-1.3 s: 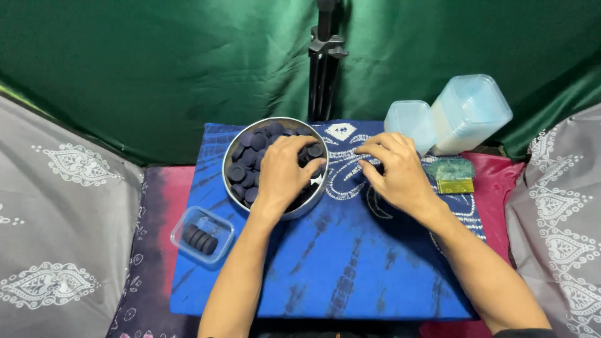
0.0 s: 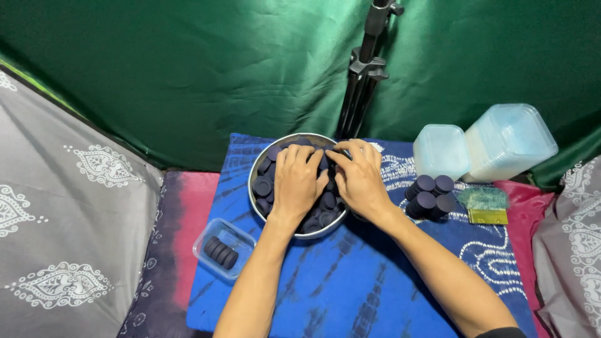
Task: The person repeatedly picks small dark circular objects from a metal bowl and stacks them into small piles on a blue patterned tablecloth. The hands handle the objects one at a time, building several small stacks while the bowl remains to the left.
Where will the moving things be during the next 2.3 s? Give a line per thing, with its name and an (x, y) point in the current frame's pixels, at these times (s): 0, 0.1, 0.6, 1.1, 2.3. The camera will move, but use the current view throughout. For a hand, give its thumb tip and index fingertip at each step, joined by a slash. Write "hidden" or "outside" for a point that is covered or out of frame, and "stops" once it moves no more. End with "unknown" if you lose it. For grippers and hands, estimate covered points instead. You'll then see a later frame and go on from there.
small stack of dark round discs: (322, 161) (326, 164) (398, 172) (397, 190) (394, 193)
left hand: (324, 170)/(321, 152) (329, 170)/(325, 151) (408, 180)/(399, 160) (404, 198)/(397, 178) (395, 205)/(392, 182)
right hand: (339, 171)/(328, 156) (345, 171)/(332, 157) (437, 181)/(407, 173) (419, 192)/(412, 194) (403, 184)/(406, 195)

